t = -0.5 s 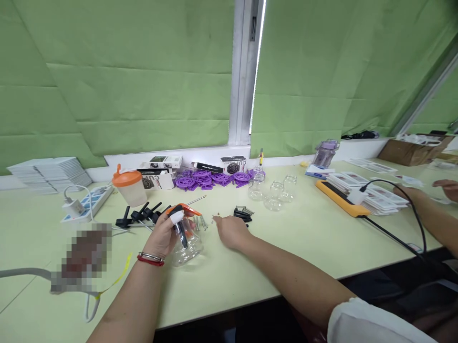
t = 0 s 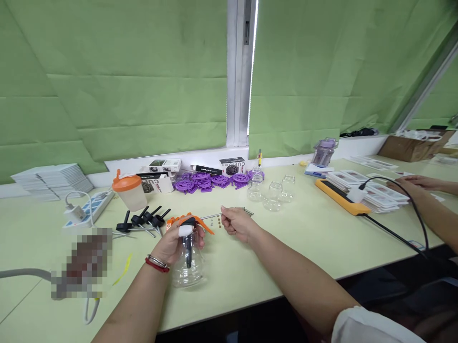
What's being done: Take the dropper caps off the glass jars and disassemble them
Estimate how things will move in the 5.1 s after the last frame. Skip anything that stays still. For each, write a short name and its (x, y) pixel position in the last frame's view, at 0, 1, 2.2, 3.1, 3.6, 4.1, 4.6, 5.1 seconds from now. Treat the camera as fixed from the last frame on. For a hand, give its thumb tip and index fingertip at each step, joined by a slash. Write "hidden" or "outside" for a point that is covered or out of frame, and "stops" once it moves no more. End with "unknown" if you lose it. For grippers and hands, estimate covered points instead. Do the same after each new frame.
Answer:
clear glass jar: (188, 268) (188, 263) (185, 252) (184, 251) (208, 227) (207, 221) stops
black cap with metal spout: (188, 224) (188, 222) (180, 217) (179, 217) (182, 223) stops
orange trigger lever: (203, 224) (202, 223) (195, 218) (195, 217) (189, 205) (186, 205) (190, 206) (186, 205)
black pump tube: (188, 254) (188, 252) (184, 243) (184, 243) (204, 226) (205, 222) (206, 225) (204, 221)
left hand: (193, 227)/(199, 226) (192, 222)/(199, 225) (184, 217)/(190, 218) (183, 216)/(190, 218) (184, 214)/(187, 215) (185, 209)/(188, 222) stops
right hand: (219, 205)/(223, 219) (220, 208)/(224, 217) (222, 230)/(221, 231) (217, 224)/(218, 228) (213, 220)/(213, 219) (215, 226)/(214, 201) (218, 218)/(214, 206) (216, 238)/(213, 202)

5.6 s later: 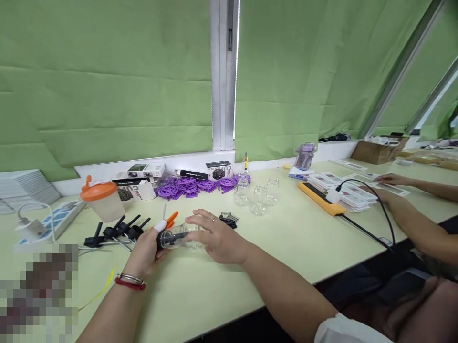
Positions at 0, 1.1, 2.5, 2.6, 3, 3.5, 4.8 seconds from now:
clear glass jar: (189, 236) (272, 220) (251, 203) stops
black cap with metal spout: (161, 239) hidden (176, 240) (175, 237) (188, 233) (184, 238) (184, 240)
orange trigger lever: (171, 219) hidden (182, 220) (179, 218) (191, 255) (182, 260) (189, 263)
black pump tube: (180, 236) hidden (191, 238) (190, 234) (205, 232) (199, 240) (200, 240)
right hand: (205, 239)/(184, 242) (265, 228)/(277, 212) (196, 240)/(188, 235) (198, 232)/(188, 233) (204, 237)/(201, 229) (200, 244)/(200, 234) (198, 244)/(198, 237)

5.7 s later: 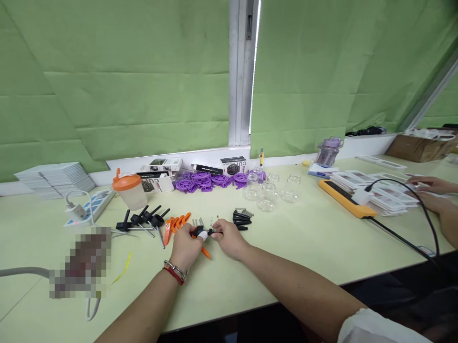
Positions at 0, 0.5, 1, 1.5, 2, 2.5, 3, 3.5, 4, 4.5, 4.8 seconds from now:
black cap with metal spout: (199, 232) (197, 234) (197, 234) (196, 234) (196, 233) (197, 234) (198, 234) (196, 233) (188, 235) (192, 236) (188, 238)
orange trigger lever: (205, 252) (206, 256) (205, 255) (206, 254) (206, 254) (206, 254) (206, 254) (200, 254) (195, 256) (200, 252) hidden
black pump tube: (214, 232) (214, 233) (214, 232) (214, 232) (214, 233) (215, 232) (215, 232) (218, 233) (244, 231) stops
left hand: (203, 235)/(198, 236) (201, 236)/(196, 237) (202, 236)/(196, 237) (203, 235)/(197, 237) (202, 235)/(197, 236) (203, 235)/(197, 236) (202, 235)/(196, 236) (199, 233)/(194, 235) (191, 235)/(186, 239) (198, 232)/(187, 231) (219, 239)/(226, 240)
right hand: (213, 236)/(212, 230) (212, 237)/(211, 231) (212, 237)/(212, 231) (212, 236)/(212, 231) (212, 236)/(212, 231) (213, 236)/(213, 231) (213, 236)/(214, 232) (216, 236)/(216, 235) (240, 236)/(242, 233) stops

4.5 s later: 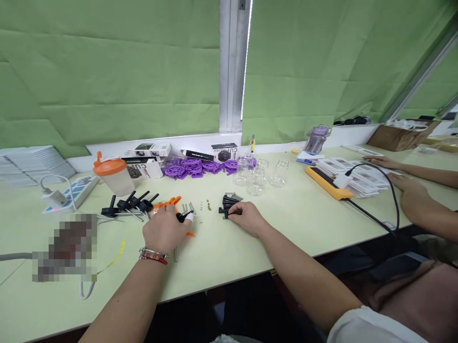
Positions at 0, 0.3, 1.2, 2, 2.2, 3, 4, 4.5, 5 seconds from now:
small metal spring: hidden hidden hidden (194, 196) (193, 197) (192, 196) (205, 202) hidden hidden
left hand: (187, 215)/(176, 215) (208, 221)/(215, 222) (197, 213)/(206, 210) (187, 204)/(191, 200) (186, 204)/(191, 200) (186, 203)/(189, 200) (193, 209)/(202, 205) (189, 208)/(201, 203) (193, 221)/(200, 229)
right hand: (231, 216)/(229, 214) (231, 216)/(230, 214) (227, 217)/(224, 216) (205, 216)/(206, 221) (205, 216)/(206, 220) (206, 208)/(205, 211) (223, 191)/(218, 192) (238, 188)/(233, 191) (242, 194)/(238, 195)

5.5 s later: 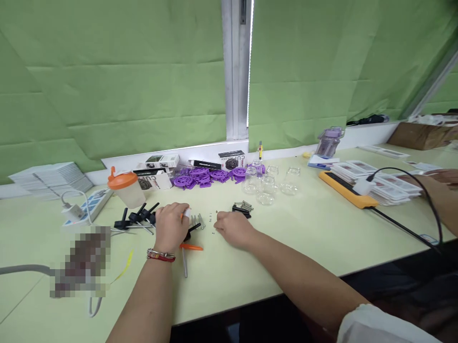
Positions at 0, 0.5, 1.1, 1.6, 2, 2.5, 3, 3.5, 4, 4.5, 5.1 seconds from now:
black cap with metal spout: (188, 233) (183, 233) (199, 224) (200, 234) (202, 243) (163, 224) (167, 210) (194, 209) (216, 187) (208, 193) (139, 202)
orange trigger lever: (192, 248) (186, 249) (194, 247) (199, 242) (203, 237) (129, 254) (157, 233) (187, 232) (179, 228) (185, 235) (185, 235)
left hand: (186, 212)/(192, 210) (191, 228)/(179, 235) (198, 231)/(200, 213) unknown
right hand: (221, 226)/(221, 232) (219, 227)/(213, 225) (204, 223)/(208, 225) (210, 221)/(218, 229) (210, 234)/(217, 234) (203, 205)/(205, 209) (199, 226)/(199, 230) (200, 207)/(202, 211) (221, 188)/(222, 192) (214, 193)/(214, 197) (210, 196)/(209, 201)

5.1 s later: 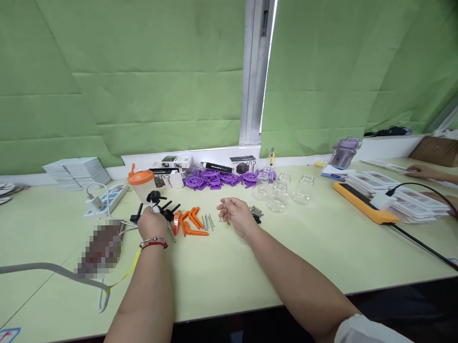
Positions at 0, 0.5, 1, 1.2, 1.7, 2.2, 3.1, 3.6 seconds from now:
left hand: (157, 213)/(159, 210) (163, 217)/(157, 218) (173, 207)/(167, 197) (186, 207)/(185, 197) (203, 238)/(206, 217) (202, 234)/(207, 217) (207, 226)/(211, 213) (208, 224)/(212, 211)
right hand: (223, 197)/(222, 202) (230, 195)/(228, 198) (250, 203)/(249, 204) (247, 216)/(247, 208) (237, 230)/(239, 207) (236, 230)/(235, 212) unknown

